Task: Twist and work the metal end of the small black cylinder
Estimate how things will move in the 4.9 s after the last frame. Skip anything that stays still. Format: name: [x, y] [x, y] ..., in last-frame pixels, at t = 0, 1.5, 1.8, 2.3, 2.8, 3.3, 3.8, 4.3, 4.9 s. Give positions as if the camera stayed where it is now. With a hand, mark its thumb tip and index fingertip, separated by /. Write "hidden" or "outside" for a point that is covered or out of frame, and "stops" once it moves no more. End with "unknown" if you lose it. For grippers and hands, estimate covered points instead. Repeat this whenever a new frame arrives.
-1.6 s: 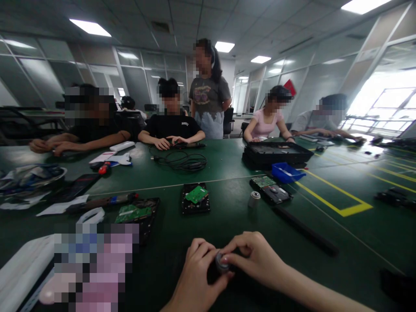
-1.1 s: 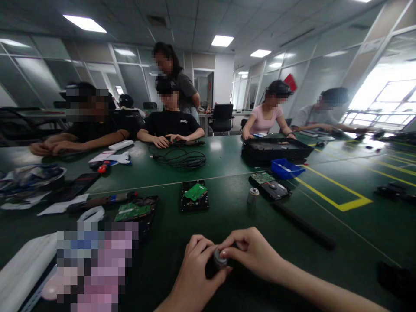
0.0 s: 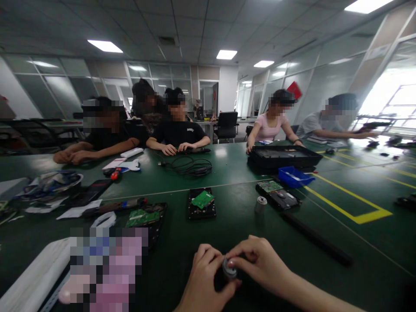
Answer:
right hand: [226, 261]/[224, 261] [242, 240]/[238, 240] [253, 256]/[253, 255] [230, 259]/[228, 258] [226, 268]/[226, 269] [226, 267]/[228, 265] [239, 247]/[238, 246] [263, 261]/[263, 259] [227, 264]/[227, 260]

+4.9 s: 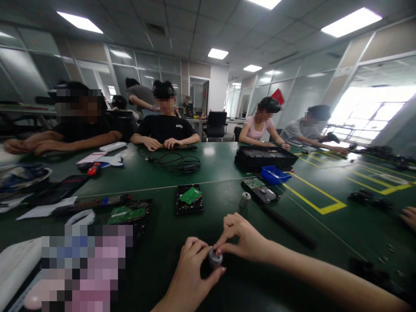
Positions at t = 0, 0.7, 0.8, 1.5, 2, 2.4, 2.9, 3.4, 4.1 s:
right hand: [214, 252]/[214, 249] [214, 251]/[216, 252] [222, 235]/[222, 237] [227, 239]/[226, 237] [213, 252]/[212, 251] [232, 250]/[224, 201] [216, 249]/[215, 248] [251, 251]/[245, 222] [242, 252]/[242, 245]

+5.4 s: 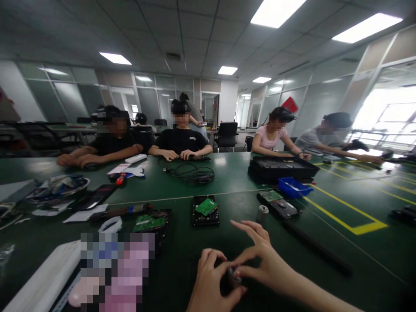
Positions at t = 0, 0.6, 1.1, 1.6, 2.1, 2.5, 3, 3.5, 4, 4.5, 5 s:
small black cylinder with metal end: [233, 277] [228, 272] [226, 274] [228, 273] [225, 274] [225, 275] [225, 273] [225, 270] [226, 273] [226, 275] [230, 273]
left hand: [240, 290]/[237, 271] [229, 290]/[232, 267] [231, 291]/[233, 267] [229, 283]/[232, 274] [228, 282]/[232, 271] [228, 284]/[234, 272] [232, 279]/[236, 268] [232, 280]/[235, 267] [230, 280]/[233, 275] [230, 281]/[235, 271] [231, 270]/[227, 257]
right hand: [233, 276]/[230, 266] [264, 274]/[261, 268] [238, 247]/[233, 246] [228, 265]/[224, 263] [230, 269]/[222, 265] [226, 272]/[224, 267] [262, 274]/[256, 263] [258, 271]/[254, 262] [227, 269]/[224, 263] [228, 269]/[224, 264] [227, 289]/[222, 268]

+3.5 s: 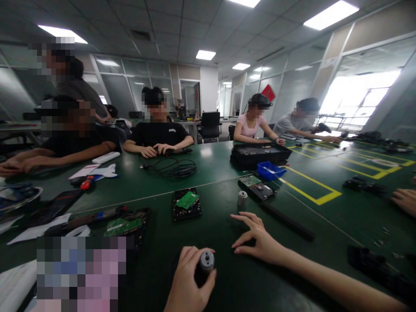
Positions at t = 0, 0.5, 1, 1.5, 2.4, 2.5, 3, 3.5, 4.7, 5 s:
left hand: [212, 269]/[216, 256] [211, 270]/[214, 265] [211, 271]/[215, 260] [209, 261]/[205, 250] [171, 263]/[168, 259] [182, 252]/[178, 248] [211, 257]/[211, 252] [211, 259]/[209, 245] [205, 258]/[201, 253] [207, 259]/[205, 254]
right hand: [238, 255]/[234, 247] [206, 261]/[203, 256] [206, 261]/[202, 257] [207, 280]/[203, 260] stops

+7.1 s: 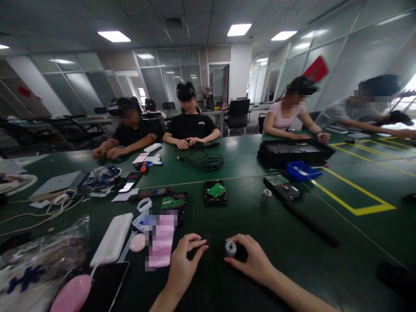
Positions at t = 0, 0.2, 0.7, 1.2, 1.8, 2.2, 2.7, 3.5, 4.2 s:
left hand: [204, 245]/[203, 239] [219, 246]/[220, 241] [227, 244]/[226, 239] [220, 247]/[219, 232] [159, 238]/[149, 222] [195, 246]/[189, 233] [228, 251]/[231, 238] [206, 256]/[207, 241] [232, 247]/[233, 242]

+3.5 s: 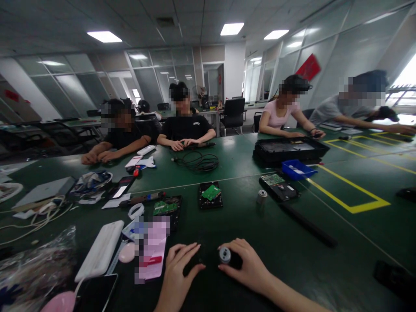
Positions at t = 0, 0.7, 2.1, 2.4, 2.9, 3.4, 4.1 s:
left hand: [200, 263]/[201, 248] [225, 255]/[226, 249] [228, 264]/[223, 243] [229, 264]/[225, 248] stops
right hand: [222, 267]/[219, 251] [225, 265]/[221, 252] [252, 252]/[249, 243] [230, 255]/[226, 243] [227, 258]/[220, 244] [228, 250]/[224, 247] [248, 254]/[245, 251]

